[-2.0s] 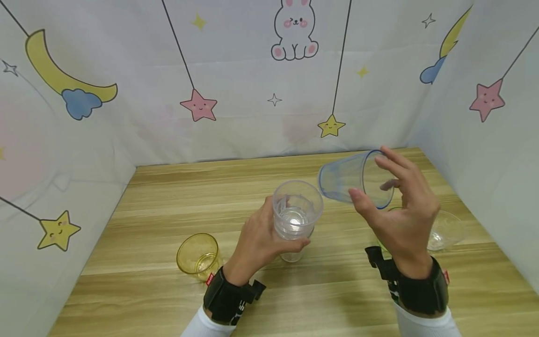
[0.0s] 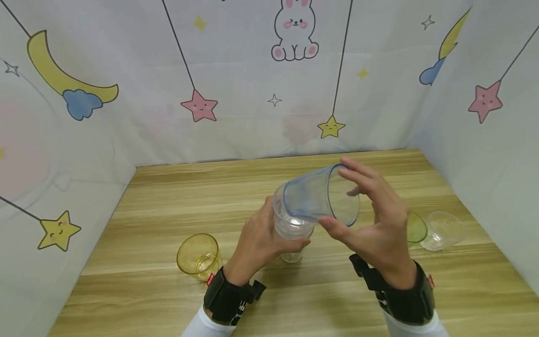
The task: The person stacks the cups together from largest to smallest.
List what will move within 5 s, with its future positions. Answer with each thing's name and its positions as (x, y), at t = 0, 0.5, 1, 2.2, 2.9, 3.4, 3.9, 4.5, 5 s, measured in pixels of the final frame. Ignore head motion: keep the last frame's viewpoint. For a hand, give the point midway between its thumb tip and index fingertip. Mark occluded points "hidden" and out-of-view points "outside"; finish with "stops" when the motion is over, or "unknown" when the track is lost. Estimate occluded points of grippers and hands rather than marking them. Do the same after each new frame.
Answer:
blue transparent cup: (320, 196) (310, 195) (300, 197) (295, 195) stops
right hand: (327, 194) (308, 192) (293, 189) (289, 197) (291, 209) (299, 212) (301, 215) (313, 214) (327, 212)

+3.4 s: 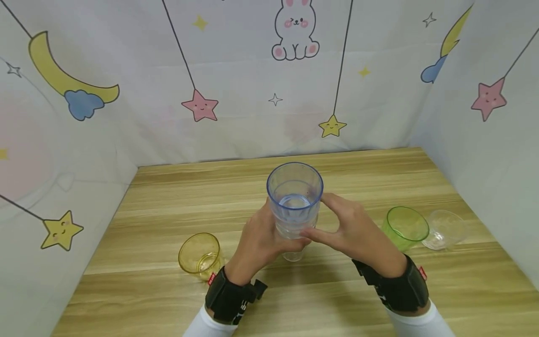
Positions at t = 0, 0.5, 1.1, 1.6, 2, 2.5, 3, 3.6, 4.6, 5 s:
right hand: (300, 212) (302, 215) (314, 214) (329, 212) (334, 212) (343, 210) (351, 207) (365, 205) (376, 212) (379, 214)

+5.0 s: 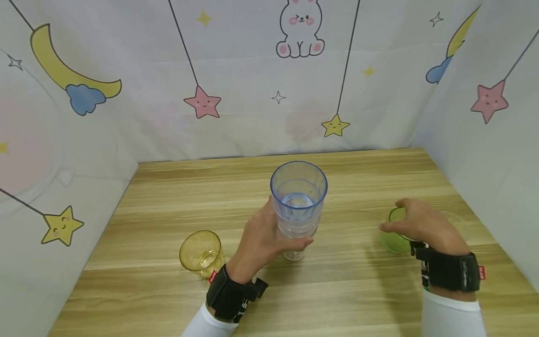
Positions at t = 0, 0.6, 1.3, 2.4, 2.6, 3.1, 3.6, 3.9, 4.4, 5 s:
green transparent cup: (403, 230) (403, 232) (401, 226) (388, 207) (387, 206) (386, 202) (383, 199) (382, 198) (382, 197) (380, 191)
right hand: (381, 215) (385, 216) (385, 208) (380, 191) (379, 190) (379, 187) (377, 183) (376, 183) (376, 180) (375, 173)

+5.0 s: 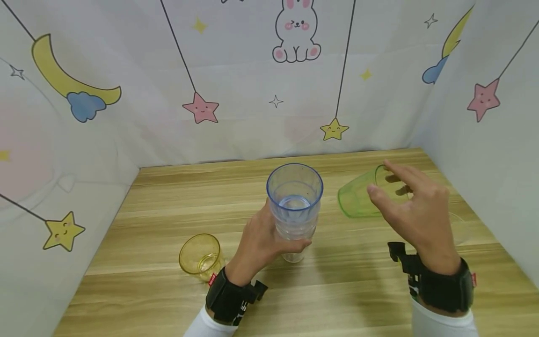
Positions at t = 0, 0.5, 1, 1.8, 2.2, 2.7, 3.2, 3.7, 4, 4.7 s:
green transparent cup: (371, 192) (369, 187) (368, 181) (365, 166) (364, 163) (349, 157) (338, 158) (321, 166) (310, 176) (299, 183)
right hand: (371, 174) (371, 169) (372, 161) (372, 145) (369, 142) (357, 134) (345, 134) (314, 146) (297, 157) (273, 174)

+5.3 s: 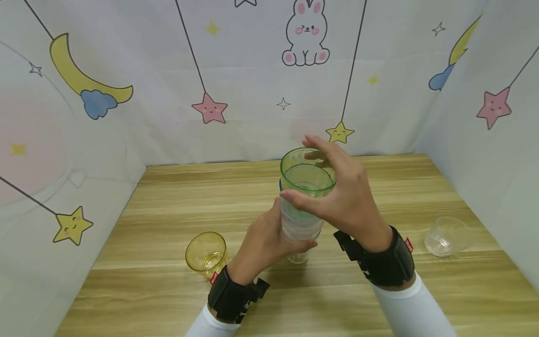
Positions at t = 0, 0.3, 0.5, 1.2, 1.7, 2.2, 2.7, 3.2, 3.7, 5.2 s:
yellow transparent cup: (208, 256) (208, 256) (208, 256) (208, 256) (208, 256) (208, 256) (208, 256) (208, 256) (210, 256) (231, 217)
left hand: (299, 219) (300, 218) (299, 221) (281, 219) (263, 222) (243, 224) (225, 229) (220, 236) (219, 243) (228, 204)
right hand: (288, 166) (297, 162) (299, 164) (296, 177) (292, 187) (289, 196) (288, 200) unknown

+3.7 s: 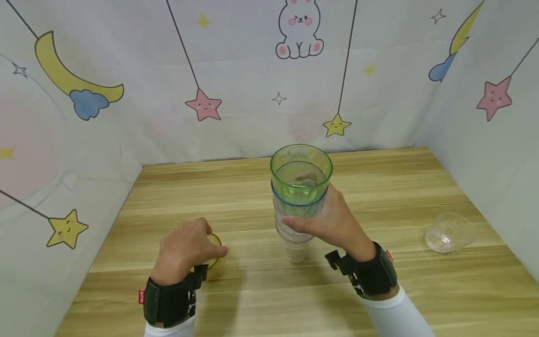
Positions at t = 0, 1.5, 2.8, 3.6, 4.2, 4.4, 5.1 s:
yellow transparent cup: (205, 256) (225, 217) (226, 201) (221, 183) (226, 167) (233, 164) (278, 149)
left hand: (215, 242) (223, 203) (217, 183) (202, 158) (194, 140) (198, 135) (244, 121)

